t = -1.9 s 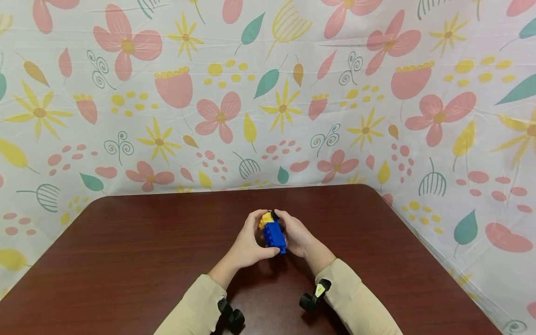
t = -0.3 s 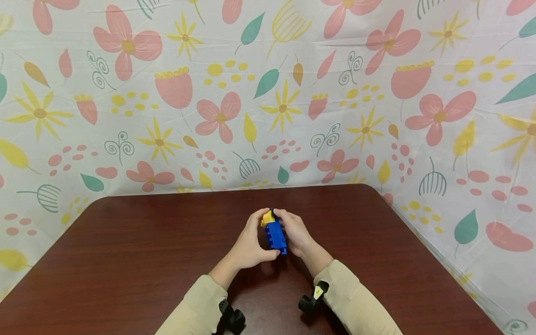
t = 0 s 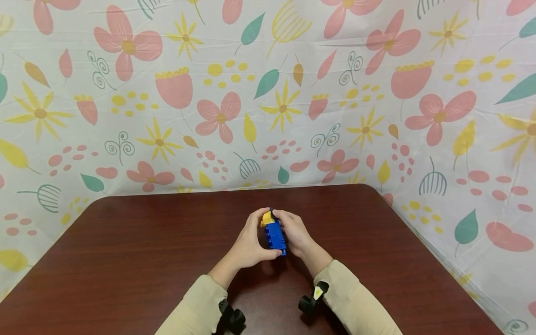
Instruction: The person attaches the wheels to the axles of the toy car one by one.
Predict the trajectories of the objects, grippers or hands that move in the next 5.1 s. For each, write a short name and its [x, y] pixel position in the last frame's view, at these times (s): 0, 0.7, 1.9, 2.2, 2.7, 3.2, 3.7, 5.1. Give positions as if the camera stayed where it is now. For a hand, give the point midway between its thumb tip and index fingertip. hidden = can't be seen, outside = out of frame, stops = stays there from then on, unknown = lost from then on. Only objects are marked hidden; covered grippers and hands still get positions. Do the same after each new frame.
right hand: [280, 214] [280, 214] [280, 211] [286, 210] [288, 217] [286, 225] [287, 230] [288, 223]

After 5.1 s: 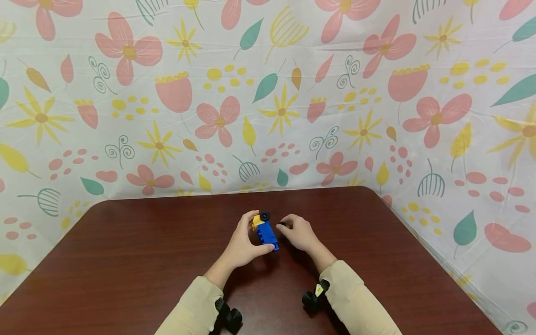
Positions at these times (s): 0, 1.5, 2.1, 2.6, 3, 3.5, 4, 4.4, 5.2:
right hand: [287, 225] [284, 226] [281, 223] [277, 224] [274, 227] [274, 230] [271, 229] [272, 227] [274, 223]

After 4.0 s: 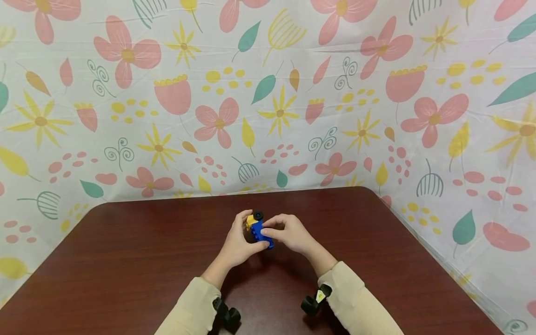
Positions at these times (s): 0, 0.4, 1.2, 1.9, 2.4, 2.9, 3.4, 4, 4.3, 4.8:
blue and yellow toy car: [259, 231] [257, 230] [258, 229] [258, 227] [259, 227] [258, 226] [257, 224] [252, 221] [250, 219] [256, 220]
black toy wheel: [258, 216] [256, 215] [257, 213] [255, 212] [256, 211] [256, 211] [254, 209] [248, 207] stops
black toy wheel: hidden hidden [267, 229] [267, 229] [268, 228] [267, 227] [266, 225] [260, 220] [256, 215] [263, 210]
left hand: [269, 225] [267, 224] [267, 224] [266, 223] [267, 223] [266, 221] [264, 220] [258, 216] stops
right hand: [271, 230] [271, 228] [273, 224] [270, 226] [271, 224] [272, 221] [274, 221] [271, 219] [270, 224] [275, 219]

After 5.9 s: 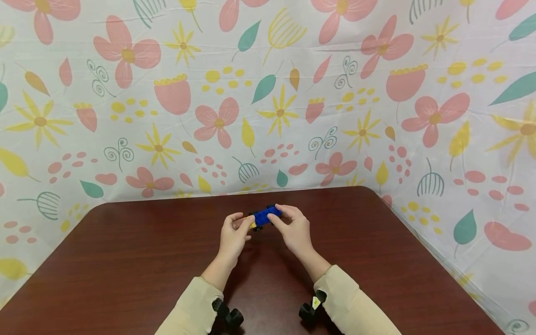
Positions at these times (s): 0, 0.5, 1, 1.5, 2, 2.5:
black toy wheel: [271, 207] [275, 221] hidden hidden hidden hidden

